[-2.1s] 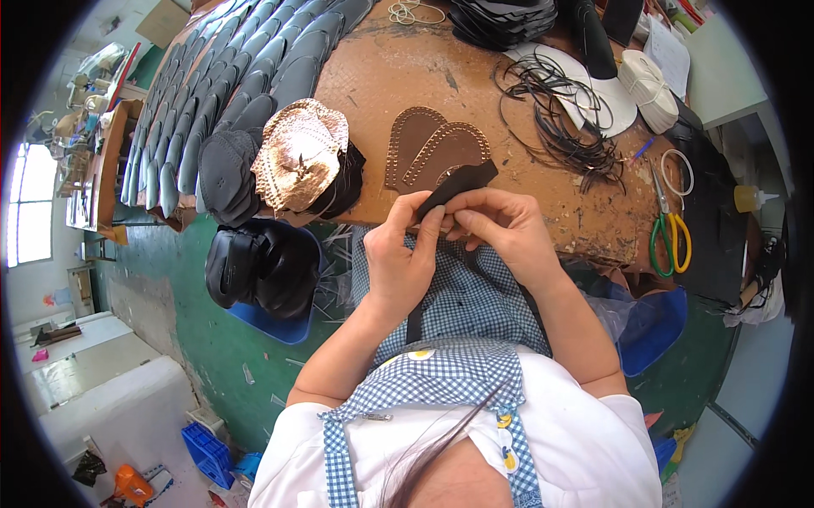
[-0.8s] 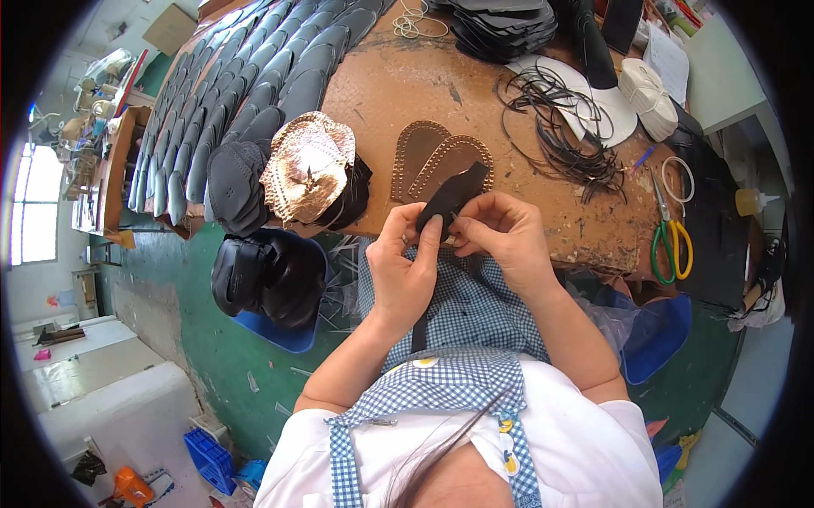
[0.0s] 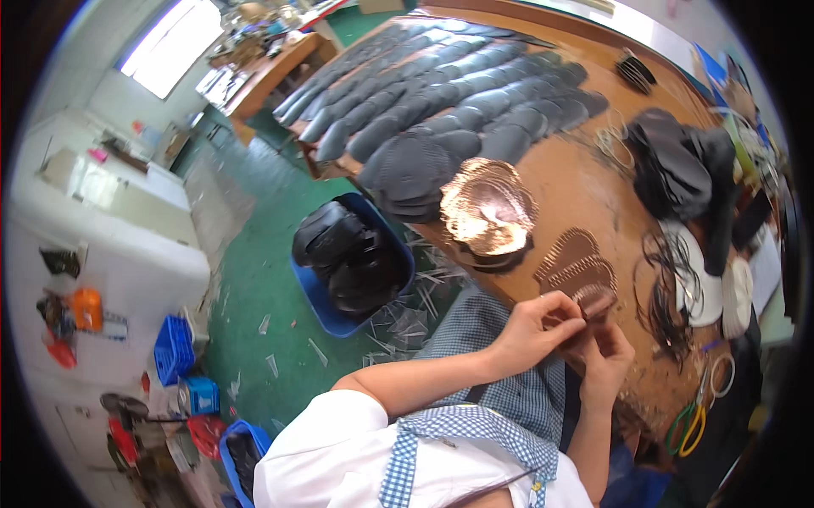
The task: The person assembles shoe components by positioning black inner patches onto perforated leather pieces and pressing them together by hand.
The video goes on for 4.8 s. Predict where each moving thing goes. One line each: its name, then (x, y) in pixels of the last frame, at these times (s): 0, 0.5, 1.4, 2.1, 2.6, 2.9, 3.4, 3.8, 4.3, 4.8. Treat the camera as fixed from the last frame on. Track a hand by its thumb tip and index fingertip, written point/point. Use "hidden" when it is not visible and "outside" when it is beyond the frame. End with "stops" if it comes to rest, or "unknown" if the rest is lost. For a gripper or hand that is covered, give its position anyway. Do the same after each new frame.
copper perforated leather piece: (589, 312) (593, 313) (575, 278) (576, 284) (576, 289) (559, 280) (558, 285) (560, 286) (552, 281) (552, 291)
left hand: (578, 321)/(577, 317) (582, 319)/(579, 315) (571, 313)/(578, 303) (570, 314)/(573, 308) (563, 316)/(567, 315) (553, 306)/(558, 303) (555, 318)/(559, 312) (558, 322)/(560, 319) (554, 299)/(556, 298) (558, 310)/(559, 305)
right hand: (584, 330)/(585, 326) (590, 327)/(592, 317) (593, 325)/(612, 316) (577, 331)/(579, 321) (573, 331)/(570, 326) (567, 321)/(565, 315) (568, 323)/(569, 320) (571, 318)/(576, 316) (568, 323)/(570, 315) (569, 324)/(567, 322)

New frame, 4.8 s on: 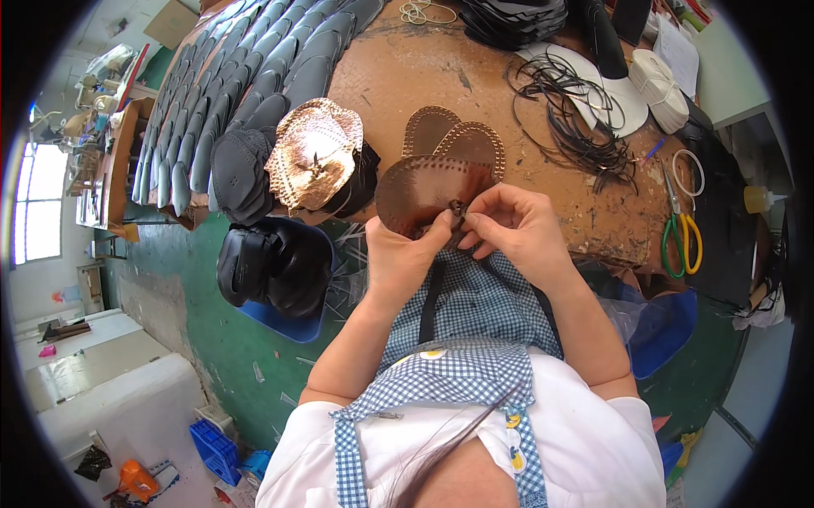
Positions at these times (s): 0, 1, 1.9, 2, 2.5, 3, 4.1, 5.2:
copper perforated leather piece: (430, 194) (420, 187) (447, 201) (447, 195) (443, 186) (465, 191) (470, 190) (481, 186)
left hand: (448, 210)/(448, 203) (436, 196)/(429, 179) (453, 207)/(458, 197) (452, 205)/(460, 197) (454, 199)/(461, 209) (467, 198)/(473, 190) (467, 198)/(476, 185) (478, 204)/(467, 189)
right hand: (471, 217)/(469, 216) (496, 203)/(497, 186) (482, 230)/(488, 215) (482, 229)/(487, 214) (476, 222)/(478, 208) (484, 228)/(491, 201) (481, 221)/(495, 200) (508, 204)/(505, 183)

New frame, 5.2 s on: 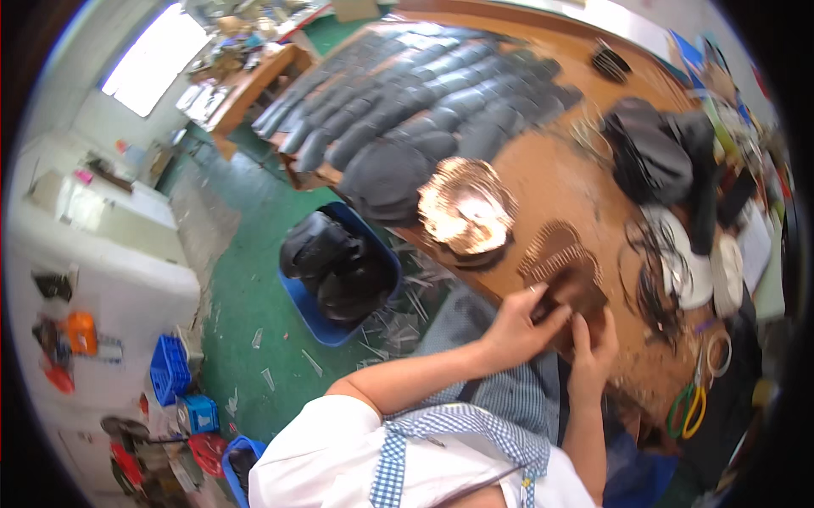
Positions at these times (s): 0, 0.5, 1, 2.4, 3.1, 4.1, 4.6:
copper perforated leather piece: (572, 297) (566, 294) (562, 296) (575, 293) (554, 292) (464, 191) (480, 204)
copper perforated leather piece: (567, 263) (567, 263) (567, 263) (567, 263) (567, 263) (567, 263) (564, 280)
left hand: (566, 310)/(562, 294) (550, 308)/(549, 298) (546, 313)/(539, 308) (548, 318)/(544, 310) (549, 324)/(552, 313) (444, 206)/(424, 177) (533, 283)/(531, 259)
right hand: (585, 319)/(588, 303) (572, 312)/(576, 305) (578, 309)/(583, 299) (580, 314)/(588, 298) (560, 317)/(567, 315) (611, 307)/(613, 303) (621, 248)/(627, 251)

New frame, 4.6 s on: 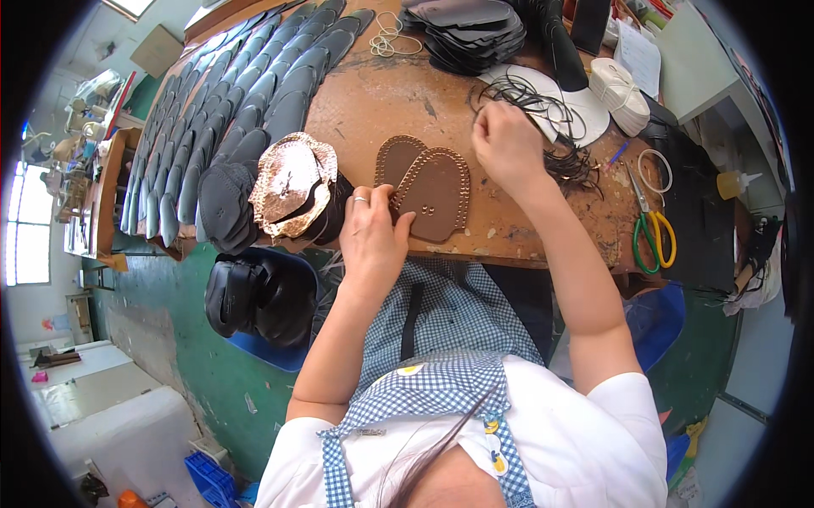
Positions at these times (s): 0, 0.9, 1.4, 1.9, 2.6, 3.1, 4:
copper perforated leather piece: (432, 194) (434, 192) (422, 210) stops
thin leather lace: hidden (458, 122) (492, 163) (446, 227) (439, 230) (430, 228) (442, 230)
left hand: (404, 214)/(389, 194) (404, 218)/(390, 194) (408, 230)/(403, 228) (390, 217)/(420, 224) (416, 232)/(419, 229) (415, 228)/(426, 229) (433, 236)/(436, 230)
right hand: (482, 129)/(491, 129) (458, 87)/(463, 85) (501, 186)/(499, 175) (461, 228)/(454, 220) (451, 234)/(453, 226) (444, 234)/(446, 227) (452, 221)/(451, 221)

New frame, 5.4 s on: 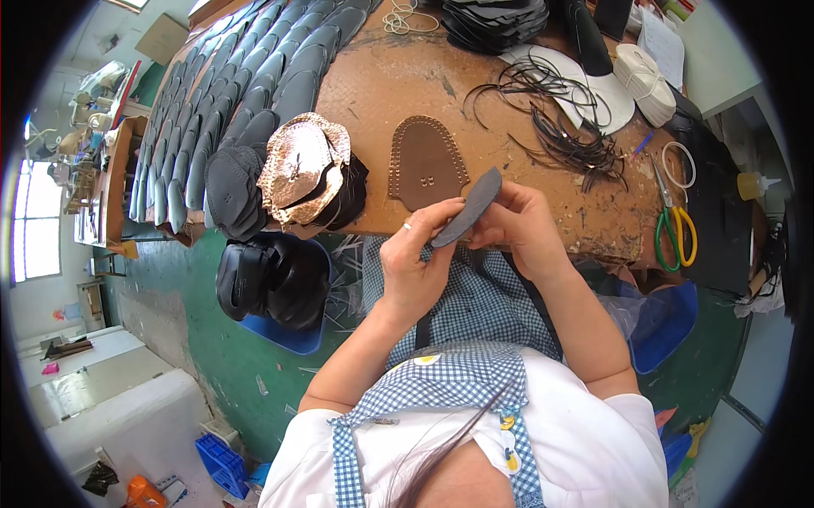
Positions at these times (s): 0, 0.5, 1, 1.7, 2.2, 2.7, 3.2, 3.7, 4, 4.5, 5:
copper perforated leather piece: (468, 208) (479, 236) (476, 221) (497, 155) (439, 188) (434, 192) (432, 194) (433, 193) (435, 194) (439, 196) (440, 187)
thin leather lace: hidden hidden hidden (509, 173) (479, 189) (442, 210) (443, 213) (445, 217) (450, 218) (451, 209) (453, 201)
left hand: (449, 232)/(450, 208) (458, 218)/(458, 204) (469, 215)/(459, 203) (463, 226)/(447, 208) (432, 211)/(425, 197) (425, 212)/(424, 197) (424, 215)/(425, 195) (425, 218)/(426, 202) (427, 218)/(428, 202) (429, 214)/(436, 206) (432, 212)/(430, 209)
right hand: (477, 203)/(472, 206) (471, 214)/(474, 214) (490, 192)/(492, 182) (516, 170)/(520, 158) (475, 206)/(466, 198) (453, 216)/(445, 205) (447, 212)/(451, 210) (453, 211)/(455, 210) (453, 211)/(455, 206) (450, 211)/(450, 206) (457, 211)/(462, 212)

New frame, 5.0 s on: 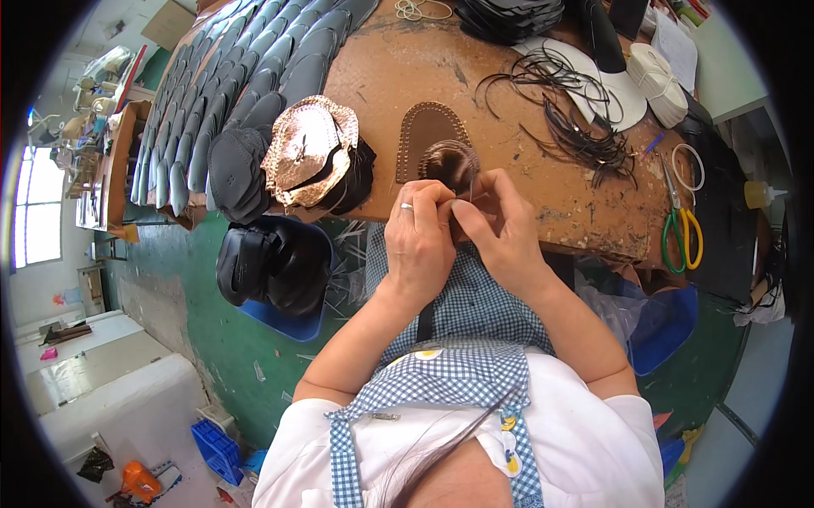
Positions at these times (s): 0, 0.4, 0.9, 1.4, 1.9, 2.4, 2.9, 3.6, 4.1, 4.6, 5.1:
copper perforated leather piece: (450, 175) (465, 176) (490, 173) (487, 172) (487, 172) (487, 172) (487, 172) (487, 172) (487, 169) (488, 171) (477, 180)
thin leather lace: (463, 190) (465, 183) (499, 201) (497, 195) (497, 195) (497, 195) (497, 195) (497, 195) (501, 197) (498, 196) (488, 206)
left hand: (442, 200)/(440, 197) (459, 210)/(442, 178) (489, 244)/(487, 185) (148, 462)/(116, 429) (149, 459)/(128, 437) (134, 451)/(106, 411) (125, 456)/(105, 424) (120, 433)/(101, 375) (474, 230)/(479, 202) (484, 235)/(485, 195) (467, 231)/(471, 207)
right hand: (467, 200)/(472, 202) (487, 184)/(488, 183) (740, 311)/(749, 285) unknown

